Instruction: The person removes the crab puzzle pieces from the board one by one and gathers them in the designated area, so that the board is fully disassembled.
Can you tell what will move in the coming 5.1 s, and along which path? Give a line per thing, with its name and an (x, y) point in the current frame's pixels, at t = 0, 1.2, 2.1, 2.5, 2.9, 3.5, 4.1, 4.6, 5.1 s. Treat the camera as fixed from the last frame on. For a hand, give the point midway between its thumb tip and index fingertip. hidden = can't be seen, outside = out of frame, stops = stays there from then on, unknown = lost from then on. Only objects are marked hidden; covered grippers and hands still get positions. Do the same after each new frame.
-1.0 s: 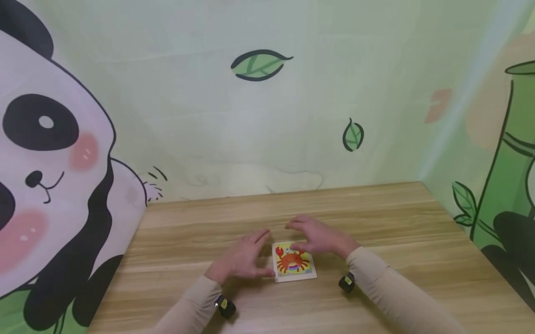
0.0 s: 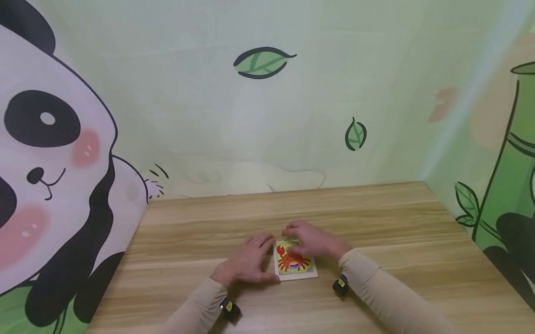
puzzle piece with red crab claw: (281, 250) (281, 250) (281, 248) (281, 249) (281, 248) (282, 248) (282, 248) (285, 244) (290, 240)

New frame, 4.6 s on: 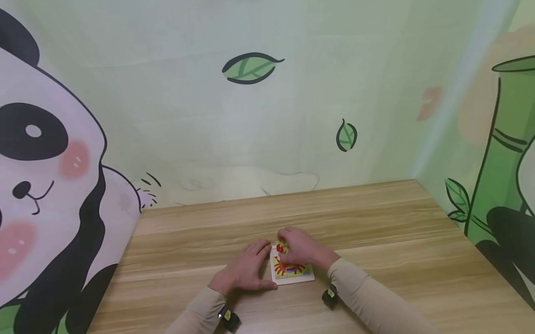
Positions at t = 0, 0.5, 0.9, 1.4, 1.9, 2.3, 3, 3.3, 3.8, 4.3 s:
puzzle piece with red crab claw: (281, 248) (285, 243) (293, 239) (303, 236) (312, 236) (321, 236) (330, 238) stops
right hand: (275, 243) (281, 239) (287, 236) (295, 233) (304, 232) (311, 232) (321, 233) stops

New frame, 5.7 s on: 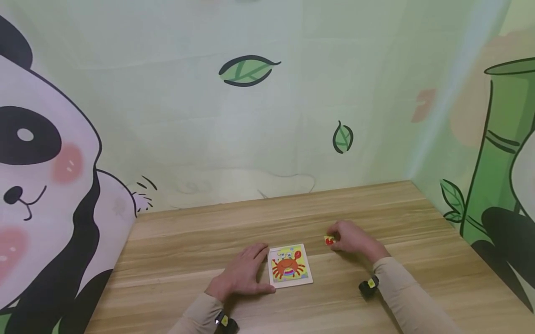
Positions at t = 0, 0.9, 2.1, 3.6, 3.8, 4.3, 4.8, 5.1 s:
right hand: (321, 236) (319, 233) (295, 236) (283, 244) stops

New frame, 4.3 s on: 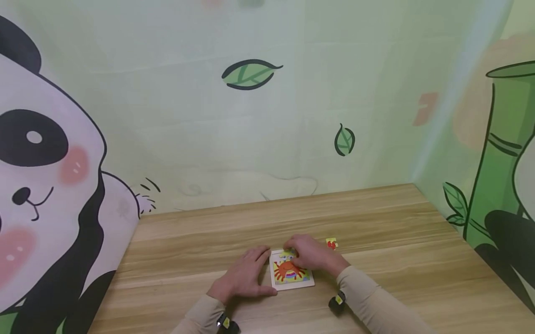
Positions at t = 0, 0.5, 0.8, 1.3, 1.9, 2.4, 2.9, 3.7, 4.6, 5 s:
yellow puzzle piece with crab eyes: (287, 256) (286, 256) (287, 255) (290, 252) (293, 247) (303, 239) (321, 231) (342, 232) (347, 240) (347, 242)
right hand: (282, 248) (282, 248) (282, 248) (283, 247) (286, 241) (296, 234) (312, 226) (331, 227) (339, 234) (339, 235)

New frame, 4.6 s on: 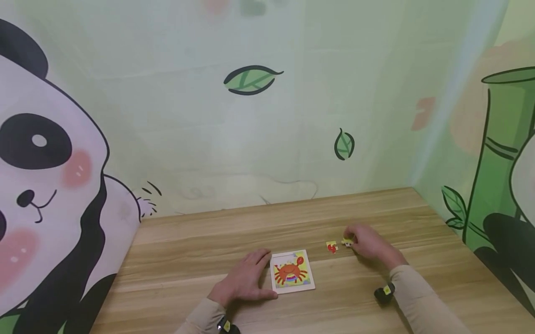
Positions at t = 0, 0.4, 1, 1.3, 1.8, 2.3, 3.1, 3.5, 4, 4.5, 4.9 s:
right hand: (339, 237) (339, 238) (339, 237) (333, 234) (316, 231) (298, 240) (290, 248) stops

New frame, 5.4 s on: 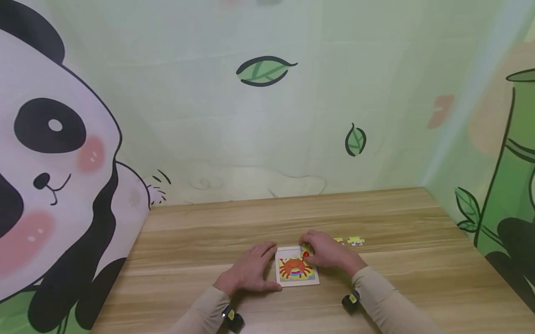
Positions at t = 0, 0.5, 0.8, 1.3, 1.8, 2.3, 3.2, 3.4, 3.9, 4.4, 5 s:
puzzle piece with red crab claw: (305, 252) (305, 253) (306, 252) (307, 251) (308, 250) (311, 246) (330, 236) (337, 234) (352, 231) (367, 234) (375, 240)
right hand: (296, 246) (296, 247) (296, 246) (297, 245) (298, 244) (300, 241) (317, 233) (323, 231) (337, 227) (352, 230) (361, 234)

